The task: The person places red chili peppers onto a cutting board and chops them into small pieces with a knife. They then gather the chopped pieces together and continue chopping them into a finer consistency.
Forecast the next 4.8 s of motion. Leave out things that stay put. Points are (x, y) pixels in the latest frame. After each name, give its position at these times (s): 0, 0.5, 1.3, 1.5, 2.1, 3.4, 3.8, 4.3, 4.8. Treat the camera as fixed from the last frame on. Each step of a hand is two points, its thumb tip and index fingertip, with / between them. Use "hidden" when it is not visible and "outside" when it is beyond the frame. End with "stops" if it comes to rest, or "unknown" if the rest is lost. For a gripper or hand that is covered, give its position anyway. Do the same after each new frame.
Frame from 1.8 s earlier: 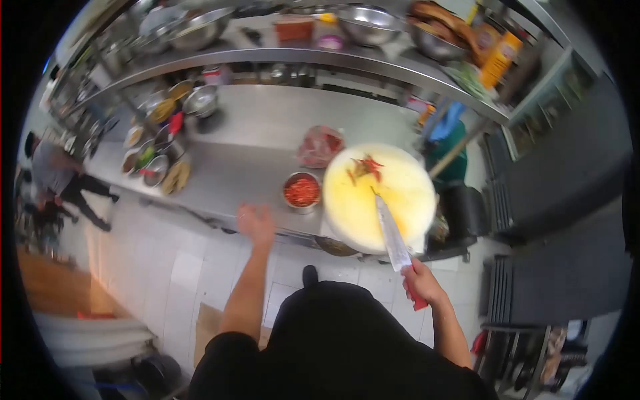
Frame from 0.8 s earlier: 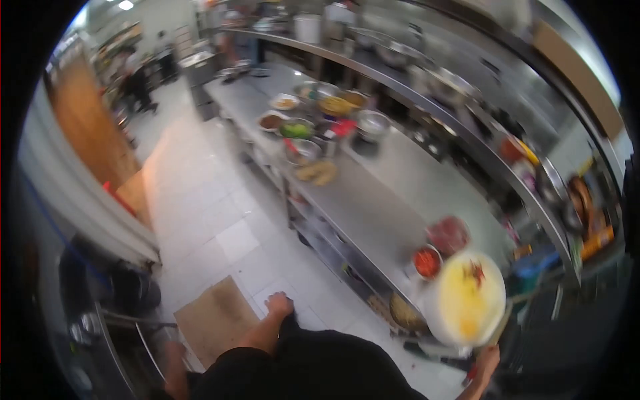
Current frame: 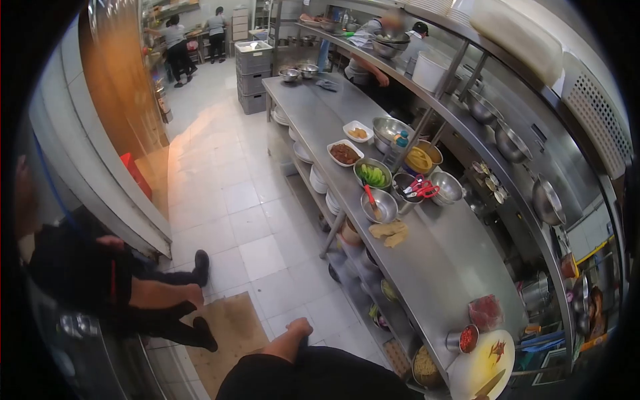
chef's knife with red handle: (487, 387) (489, 394) (489, 399) (490, 399) (509, 390) (511, 375) (517, 377) (506, 391) (506, 391)
left hand: (309, 327)/(305, 323) (388, 346)/(383, 343) (496, 355)/(504, 350) (497, 348)/(507, 342) (498, 382)/(508, 372) outside outside (495, 358)/(493, 354) (497, 369)/(496, 367)
right hand: (478, 395)/(477, 393) outside outside outside (503, 396)/(498, 398) (504, 385)/(506, 380) (509, 389)/(510, 386) outside outside

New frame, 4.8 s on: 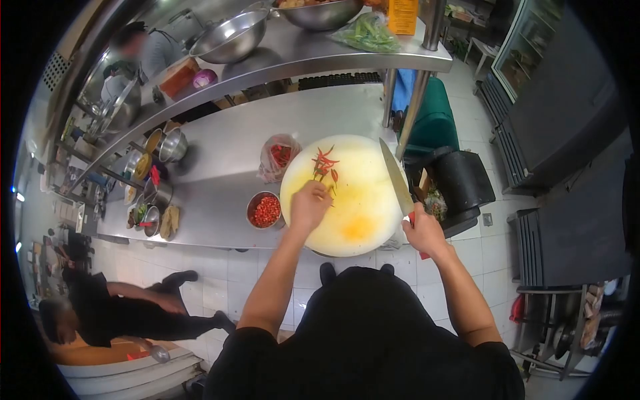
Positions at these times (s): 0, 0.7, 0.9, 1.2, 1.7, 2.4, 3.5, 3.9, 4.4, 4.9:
chef's knife with red handle: (401, 191) (403, 189) (403, 191) (404, 191) (375, 207) (369, 225) (364, 226) (360, 224) stops
left hand: (328, 197)/(326, 195) (324, 209)/(323, 205) (338, 226)/(339, 221) (353, 225)/(354, 218) (344, 229)/(345, 220) (345, 227)/(349, 225) stops
right hand: (406, 222)/(415, 214) (406, 222)/(415, 215) (406, 223)/(416, 214) (406, 223)/(415, 215) (400, 237)/(402, 228) (402, 249)/(400, 242) (387, 250)/(393, 244) stops

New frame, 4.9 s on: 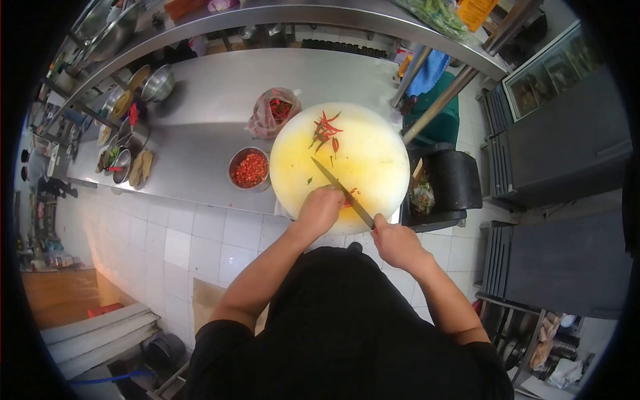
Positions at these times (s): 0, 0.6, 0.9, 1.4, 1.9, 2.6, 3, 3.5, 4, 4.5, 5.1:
chef's knife with red handle: (354, 203) (356, 207) (353, 206) (349, 203) (354, 204) (356, 206) (352, 204) (371, 218) (389, 217) stops
small bunch of red chili peppers: (335, 144) (335, 144) (335, 144) (335, 144) (335, 144) (335, 144) (335, 144) (335, 144) hidden hidden (343, 187)
left hand: (340, 204)/(340, 202) (337, 203)/(337, 203) (336, 203)/(335, 204) (335, 206)/(332, 205) (339, 207)/(339, 204) (339, 205)/(340, 203) (335, 203)/(335, 202) (334, 157)/(325, 155) (338, 148)/(339, 144) (348, 189)/(353, 179) (334, 178)/(336, 174)
right hand: (376, 235)/(383, 229) (380, 239)/(386, 232) (377, 237)/(383, 231) (373, 234)/(378, 228) (381, 239)/(381, 231) (387, 239)/(385, 230) (375, 235)/(378, 230) (389, 248)/(395, 246) (400, 249)/(407, 250) stops

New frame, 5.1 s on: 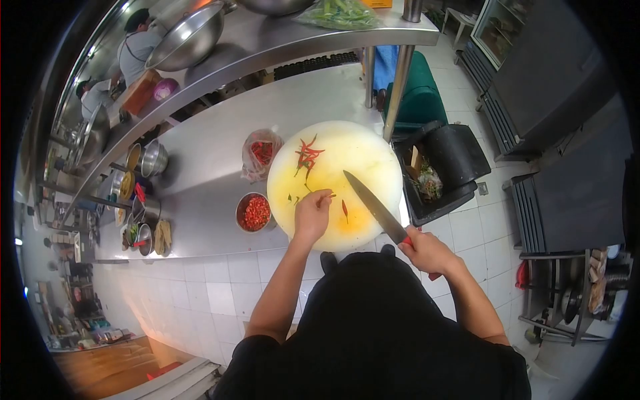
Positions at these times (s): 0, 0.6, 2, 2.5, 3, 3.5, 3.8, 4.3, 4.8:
chef's knife with red handle: (385, 217) (374, 212) (360, 213) (357, 214) (355, 215) (352, 215) (354, 214) (364, 208) (372, 207)
small bunch of red chili peppers: (340, 203) (356, 212) (354, 214) (353, 214) (353, 214) (355, 212) hidden hidden hidden
small bunch of red and green chili peppers: hidden hidden (304, 164) (304, 164) (304, 164) (304, 164) (304, 164) (305, 161) (330, 194)
left hand: (327, 198)/(329, 194) (350, 216)/(351, 211) (347, 215)/(348, 214) (348, 216)/(347, 215) (343, 217)/(344, 219) (342, 216)/(345, 217) (338, 220)/(338, 220) (307, 178)/(305, 175) (308, 171)/(305, 169)
right hand: (403, 245)/(412, 244) (400, 241)/(406, 234) (388, 238)/(394, 231) (385, 239)/(391, 232) (382, 242)/(387, 235) (379, 241)/(385, 234) (379, 240)/(385, 234) (384, 236)/(392, 233) (388, 237)/(397, 234)

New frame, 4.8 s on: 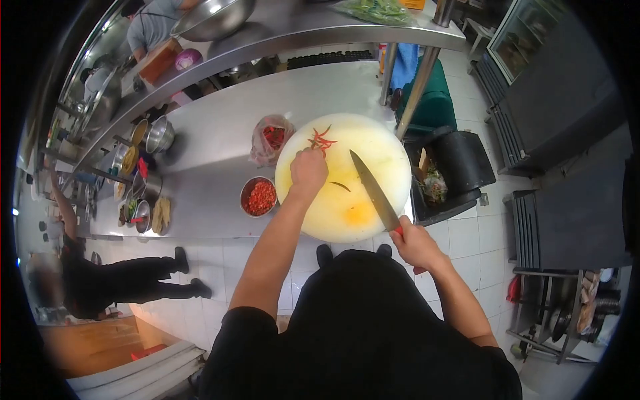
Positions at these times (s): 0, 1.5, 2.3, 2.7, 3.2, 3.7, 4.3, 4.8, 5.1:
chef's knife with red handle: (381, 202) (382, 202) (369, 209) (372, 212) (374, 213) (372, 213) (364, 212) (361, 212) (359, 212)
small bunch of red and green chili peppers: (339, 185) (342, 189) (358, 210) (362, 214) stops
left hand: (319, 160)/(316, 158) (338, 197)/(339, 187) (351, 213)/(352, 210) (355, 214)/(354, 212) (354, 215)/(355, 212) (352, 212)/(355, 211) (353, 215)/(355, 211) (350, 214)/(351, 212) (349, 214)/(349, 215)
right hand: (394, 233)/(402, 231) (394, 234)/(403, 232) (401, 239)/(402, 232) (405, 241)/(405, 234) (401, 243)/(405, 237) (397, 242)/(403, 235) (389, 239)/(394, 232) (387, 241)/(393, 234) (386, 240)/(390, 235)

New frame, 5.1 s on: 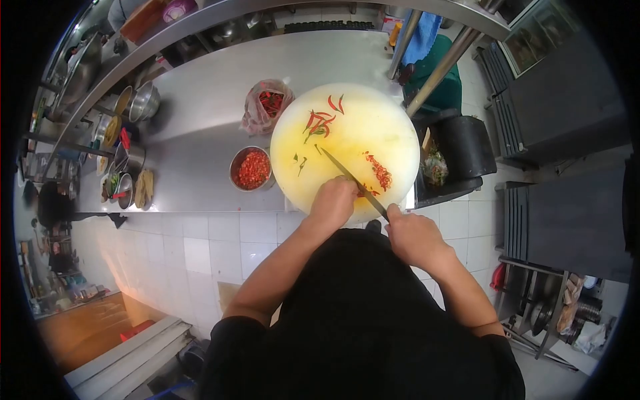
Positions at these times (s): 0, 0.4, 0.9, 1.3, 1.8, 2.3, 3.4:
left hand: (353, 193)/(352, 195) (350, 195)/(352, 196) (354, 191)/(355, 193) (353, 193)/(355, 193) (351, 194)/(350, 194) (351, 194)/(351, 194) (310, 167)/(306, 168)

